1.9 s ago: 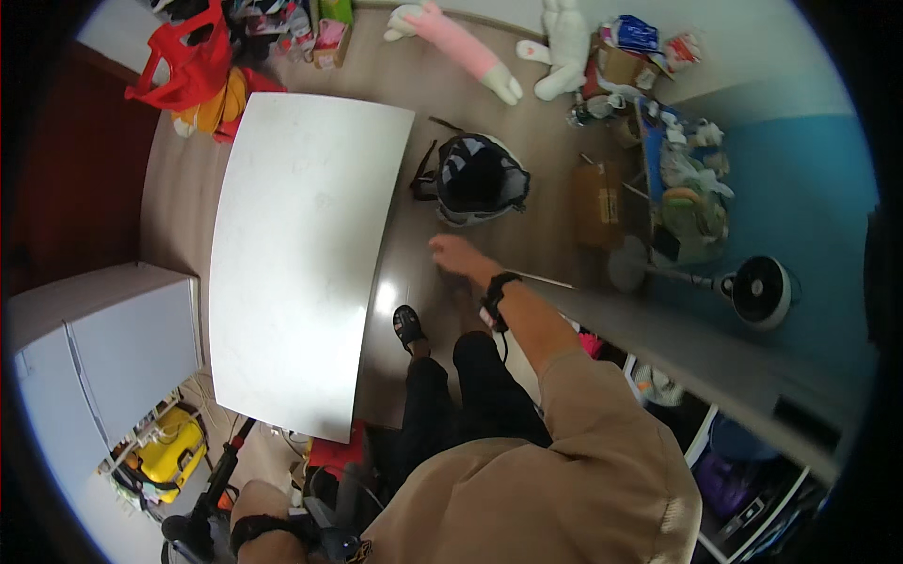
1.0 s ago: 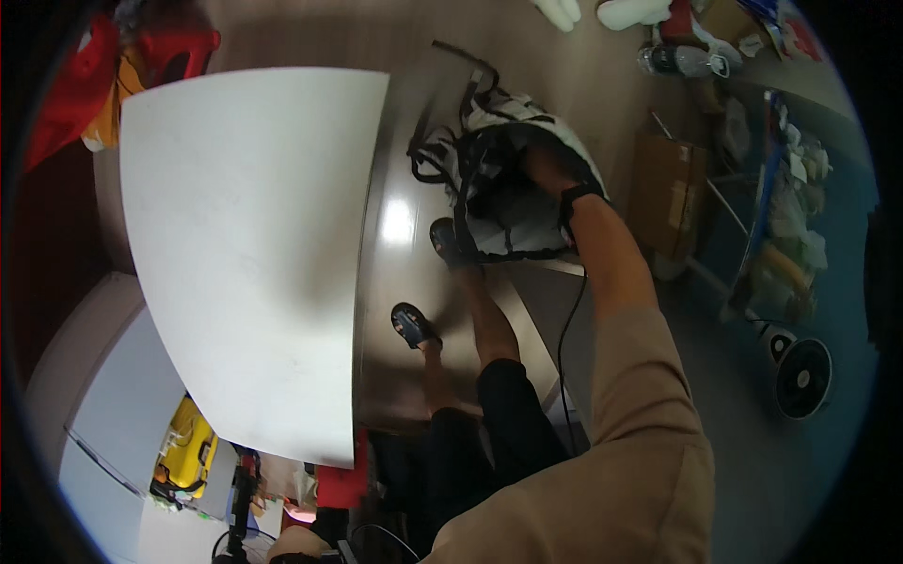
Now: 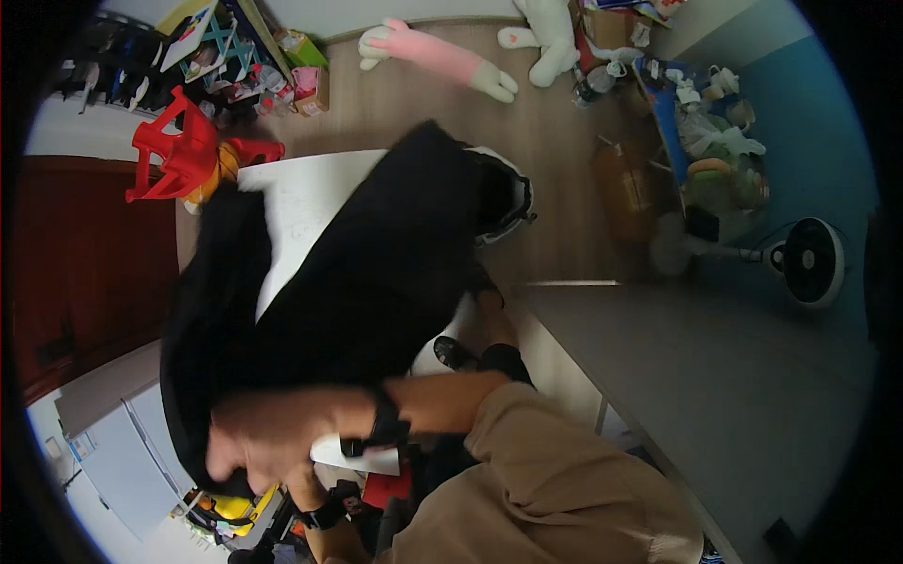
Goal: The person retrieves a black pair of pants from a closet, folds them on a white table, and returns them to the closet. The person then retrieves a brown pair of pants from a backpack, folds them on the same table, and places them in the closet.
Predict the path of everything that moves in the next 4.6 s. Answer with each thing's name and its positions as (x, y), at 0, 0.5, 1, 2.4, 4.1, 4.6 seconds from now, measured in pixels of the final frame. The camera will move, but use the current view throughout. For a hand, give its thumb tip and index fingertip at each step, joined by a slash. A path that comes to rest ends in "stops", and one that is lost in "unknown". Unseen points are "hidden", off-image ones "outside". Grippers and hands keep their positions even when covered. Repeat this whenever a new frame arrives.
black pants: (317, 317) (301, 396) (326, 313) (322, 316) (313, 329) (313, 329)
gray and black backpack: (501, 195) (501, 195) (501, 195) (479, 201) (477, 200) (493, 203)
left hand: (301, 426)/(245, 407) (284, 445)/(277, 437) (331, 336)/(314, 323) (324, 331)/(298, 319) (321, 342)/(291, 334) (319, 346)/(292, 346)
right hand: (256, 470)/(255, 460) (393, 307)/(386, 298) (499, 194)/(508, 178) (504, 212)/(494, 199) (485, 197)/(495, 181) (503, 196)/(505, 183)

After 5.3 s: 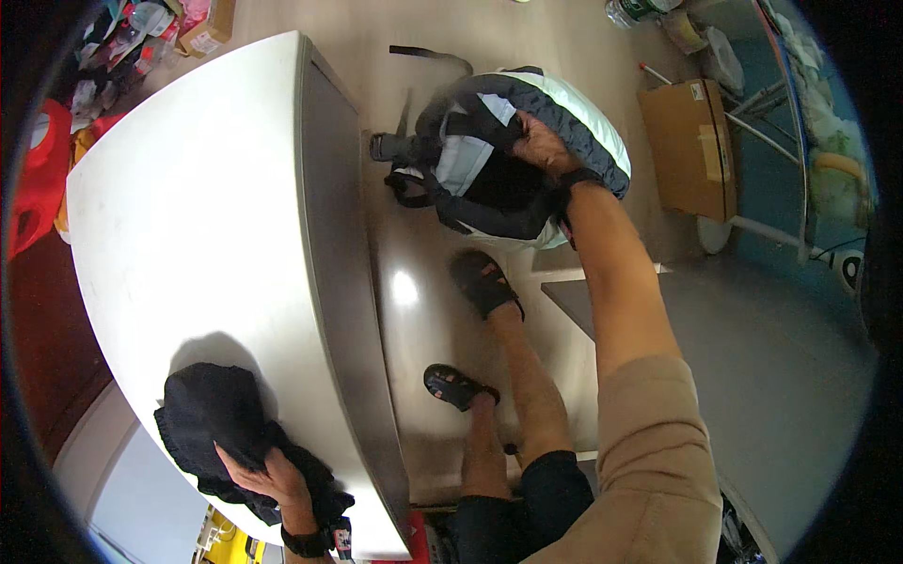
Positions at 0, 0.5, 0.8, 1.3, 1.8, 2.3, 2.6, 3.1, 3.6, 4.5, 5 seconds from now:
black pants: (233, 434) (236, 428) (235, 427) (237, 427) (243, 449) (247, 434) (253, 428) (265, 472) (295, 420) outside outside
gray and black backpack: (515, 155) (533, 161) (532, 173) (516, 154) (507, 143) (521, 141) (458, 177) (458, 177) (458, 177) hidden hidden
left hand: (256, 444)/(212, 435) (271, 439)/(222, 423) (278, 433)/(237, 419) (282, 433)/(241, 417) (296, 464)/(250, 452) (325, 443)/(286, 420) (323, 403)/(288, 392) (331, 502)/(295, 486) (259, 429)/(266, 414) unknown
right hand: (511, 151)/(507, 126) (552, 148)/(565, 153) (578, 169)/(583, 144) (565, 152)/(568, 130) (513, 118)/(519, 109) (531, 122)/(527, 105) (544, 163)/(528, 128) (449, 444)/(426, 433) (262, 372)/(244, 325) unknown

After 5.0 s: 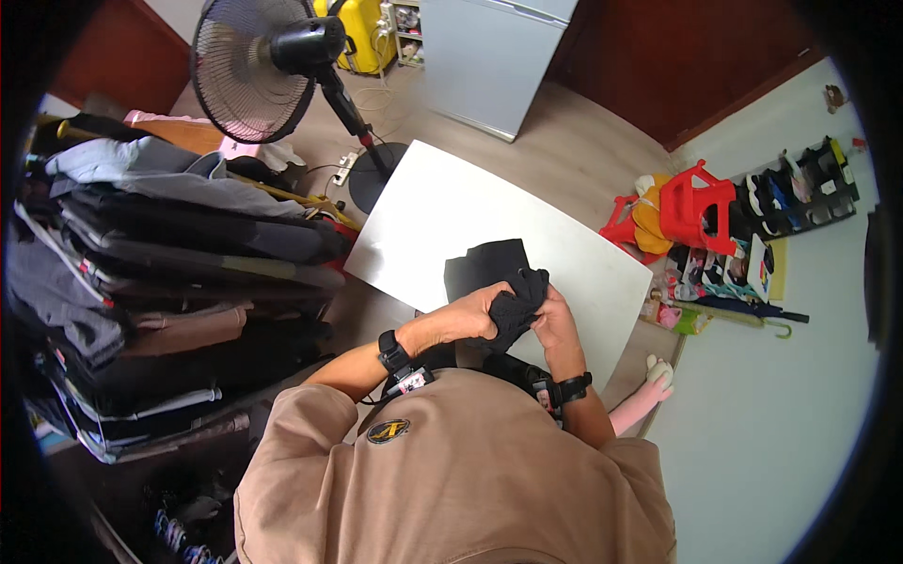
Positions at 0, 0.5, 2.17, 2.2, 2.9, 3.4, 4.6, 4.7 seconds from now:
black pants: (499, 289) (489, 307) (481, 297) (486, 294) (572, 215) (725, 207) (730, 347) (758, 356)
left hand: (491, 334)/(516, 310) (486, 368)/(500, 313) (451, 286)/(469, 273) (460, 283)/(482, 272) (500, 88)/(520, 81) outside (784, 267)/(790, 272) (809, 278)/(813, 281)
right hand: (536, 306)/(522, 272) (550, 340)/(552, 324) (519, 290)/(516, 279) (520, 293)/(517, 283) (748, 278)/(744, 255) (843, 353)/(837, 330) (756, 437)/(753, 428) (769, 457)/(766, 448)

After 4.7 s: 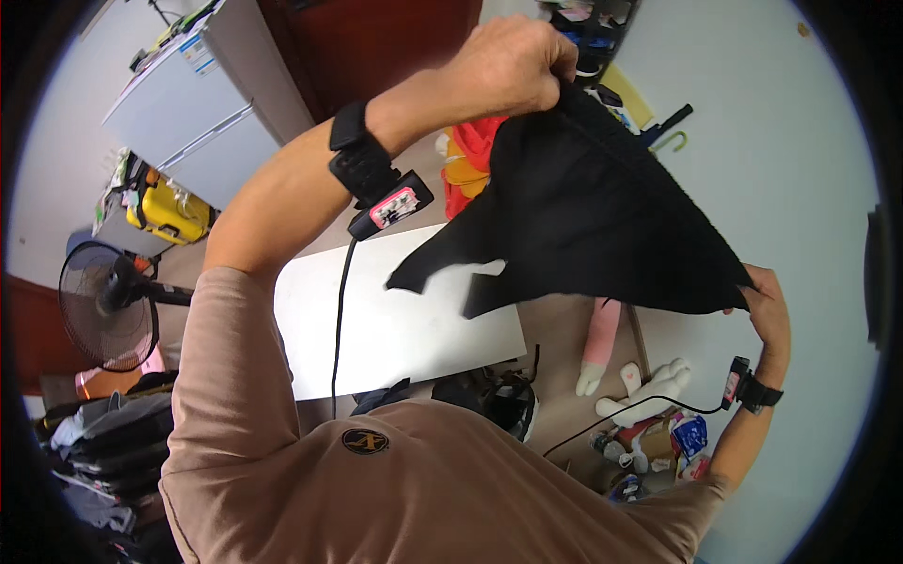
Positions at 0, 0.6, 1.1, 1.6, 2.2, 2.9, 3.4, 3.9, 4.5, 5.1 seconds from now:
black pants: (578, 219) (391, 279) (373, 292) (375, 304) (352, 314) (349, 318) (362, 311) (371, 329) (362, 330) (362, 330)
left hand: (536, 81)/(555, 74) (305, 245)/(316, 238) (321, 351)/(315, 330) (310, 378)/(310, 359) (296, 354)/(278, 341) (313, 348)/(293, 331) (335, 324)/(309, 315) (348, 335)/(313, 314) (356, 344)/(323, 313) (311, 337)/(291, 320)
right hand: (733, 292)/(720, 286) (391, 396)/(397, 389) (357, 373)/(351, 364) (388, 376)/(381, 358) (456, 356)/(459, 335) (470, 333)/(463, 311) (486, 244)/(479, 237) (509, 289)/(506, 280) (500, 256)/(506, 238) (439, 289)/(438, 267)

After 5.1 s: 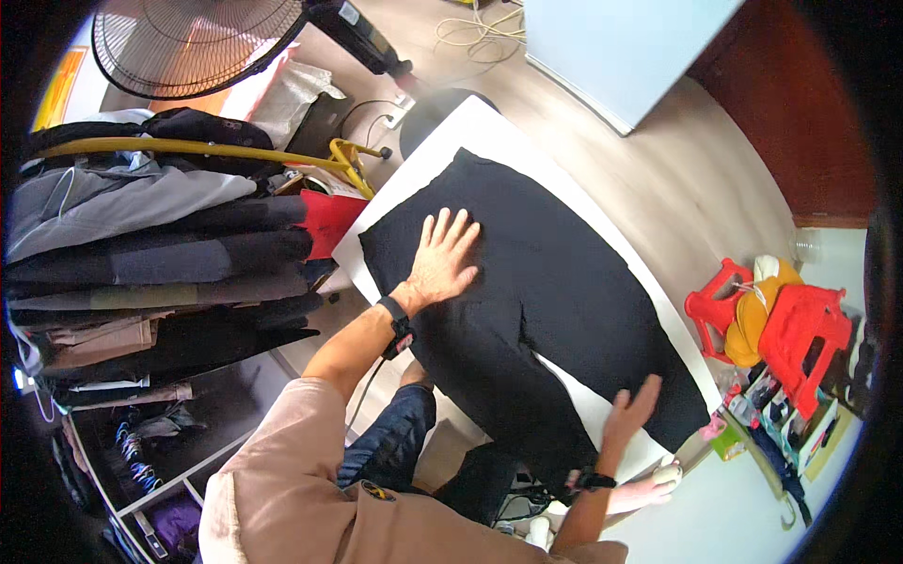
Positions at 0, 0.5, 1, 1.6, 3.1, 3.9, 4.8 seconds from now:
left hand: (472, 269)/(475, 226) (462, 264)/(463, 225) (457, 260)/(456, 219) (410, 232)/(406, 209) (396, 231)/(403, 227) (397, 219)/(392, 186) (488, 292)/(488, 250)
right hand: (625, 393)/(651, 377) (558, 374)/(581, 352) (557, 370)/(578, 351) (556, 367)/(580, 351) (557, 371)/(580, 354) (540, 359)/(564, 342) (553, 450)/(576, 442)

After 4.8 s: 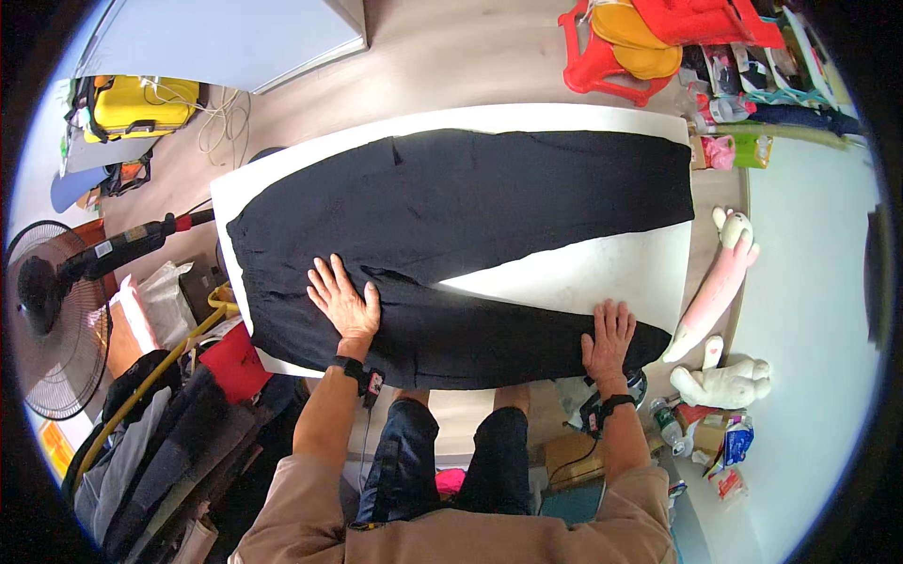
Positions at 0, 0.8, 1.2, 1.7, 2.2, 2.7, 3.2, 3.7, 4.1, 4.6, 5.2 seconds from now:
black pants: (430, 261) (438, 260) (443, 267) (441, 268) (447, 245) (462, 246) (461, 236) (471, 231) (482, 223) (456, 242) (444, 236)
left hand: (370, 280)/(330, 255) (325, 374)/(308, 337) (317, 376)/(315, 345) (295, 364)/(299, 359) (240, 292)/(245, 286) (264, 301)/(239, 287) (260, 296)/(251, 297) (252, 306)/(251, 306) (223, 291)/(222, 289) (264, 276)/(250, 274) (253, 296)/(244, 280)
right hand: (585, 334)/(597, 307) (632, 369)/(637, 355) (657, 386)/(658, 373) (711, 373)/(718, 349) (753, 244)/(746, 224) (684, 186)/(694, 158) (685, 171)/(692, 142) (697, 176)/(702, 169) (724, 164)/(729, 161) (687, 169)/(695, 153) (697, 194)/(698, 172)

